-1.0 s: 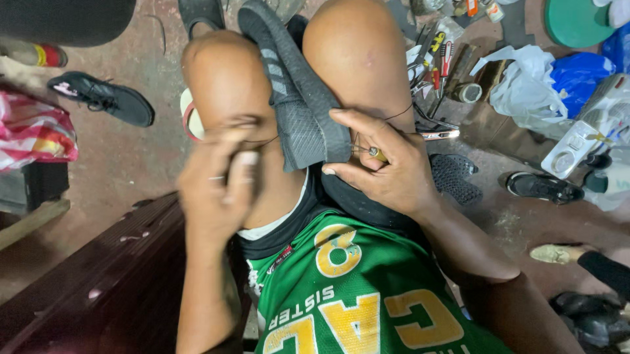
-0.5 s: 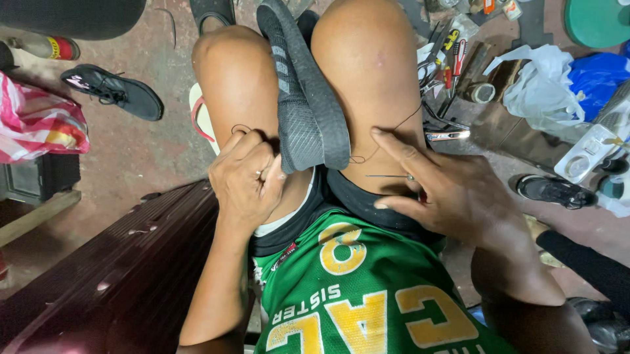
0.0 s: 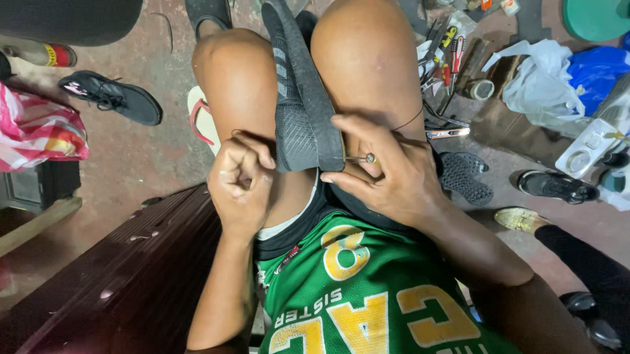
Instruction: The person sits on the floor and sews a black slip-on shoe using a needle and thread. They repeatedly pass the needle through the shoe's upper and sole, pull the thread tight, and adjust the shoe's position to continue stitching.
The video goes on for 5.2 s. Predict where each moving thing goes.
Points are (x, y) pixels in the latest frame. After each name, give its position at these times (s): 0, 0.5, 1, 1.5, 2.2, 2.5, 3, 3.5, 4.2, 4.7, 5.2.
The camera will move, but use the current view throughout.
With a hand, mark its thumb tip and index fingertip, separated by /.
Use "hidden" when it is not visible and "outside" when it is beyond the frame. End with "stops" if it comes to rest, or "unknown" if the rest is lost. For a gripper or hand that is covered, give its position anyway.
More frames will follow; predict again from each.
dark gray striped sneaker: (302, 100) (304, 100) (303, 96) (309, 99) (366, 55) (369, 76) (373, 89) (393, 78) outside outside outside
sewing awl needle: (366, 158) (425, 162) hidden hidden hidden hidden hidden hidden hidden hidden hidden
black sewing thread: (404, 125) (380, 164) (409, 115) (423, 124) (512, 141) (504, 138) (495, 132) (496, 120) (484, 7) hidden hidden
left hand: (264, 161)/(259, 163) (283, 167)/(256, 180) (267, 168)/(233, 186) (327, 174)/(303, 169) (409, 204)/(393, 186) (398, 208)/(391, 190) (409, 206)/(397, 189) (427, 231)/(416, 210) (244, 136)/(154, 98) (207, 117)/(120, 91) (190, 109)/(104, 88)
right hand: (328, 180)/(342, 118) (423, 155)/(414, 164) (383, 143)/(384, 164) (403, 145)/(391, 148) (462, 125)/(398, 116) (463, 128)/(402, 120) (476, 128)/(420, 121) (501, 116)/(437, 82) outside outside outside

